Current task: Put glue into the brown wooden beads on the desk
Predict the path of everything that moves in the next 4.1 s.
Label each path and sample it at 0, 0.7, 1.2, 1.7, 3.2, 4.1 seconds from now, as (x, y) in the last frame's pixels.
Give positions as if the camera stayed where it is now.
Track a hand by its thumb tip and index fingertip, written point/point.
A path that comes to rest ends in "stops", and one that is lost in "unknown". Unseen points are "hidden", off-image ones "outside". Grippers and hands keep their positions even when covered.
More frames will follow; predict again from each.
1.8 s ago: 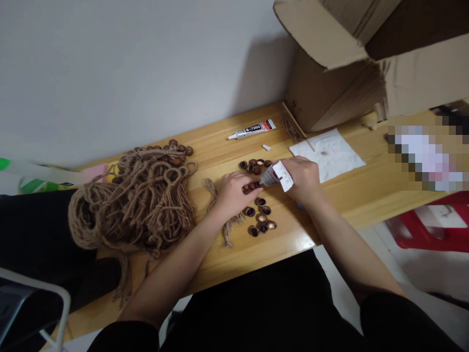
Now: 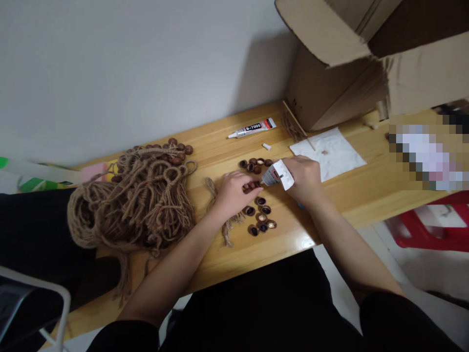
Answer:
large silver glue tube: (277, 174) (277, 174) (278, 175) (277, 174) (276, 175) (294, 163)
right hand: (275, 170)/(280, 176) (277, 171)/(281, 177) (277, 173)/(283, 178) (278, 172)/(282, 178) (274, 172)/(278, 177) (289, 149)/(295, 171)

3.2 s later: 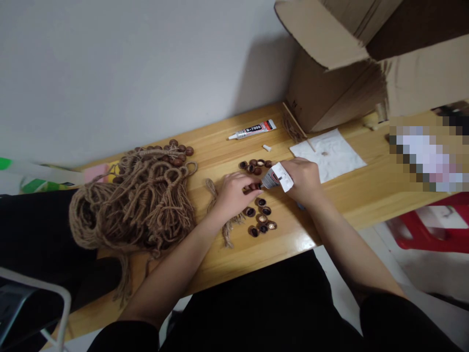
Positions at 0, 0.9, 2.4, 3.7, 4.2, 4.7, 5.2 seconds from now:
large silver glue tube: (276, 176) (294, 164) (308, 158) stops
right hand: (274, 174)/(278, 178) (289, 151)/(295, 172) (301, 144)/(300, 163) (301, 143)/(302, 160) stops

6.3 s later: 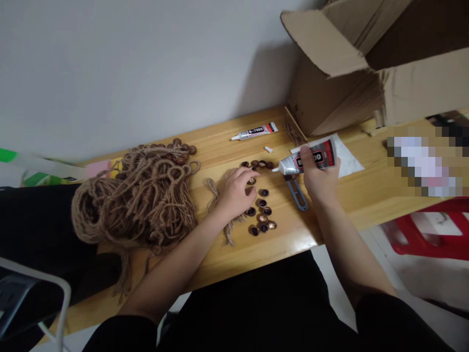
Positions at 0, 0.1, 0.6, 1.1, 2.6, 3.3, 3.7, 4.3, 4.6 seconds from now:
large silver glue tube: (307, 158) (307, 159) (308, 159) (309, 159) (279, 172) (272, 176) stops
right hand: (302, 144)/(302, 163) (302, 144)/(302, 163) (303, 144)/(302, 163) (302, 145)/(301, 163) (277, 162)/(282, 177) (272, 173)/(273, 178) stops

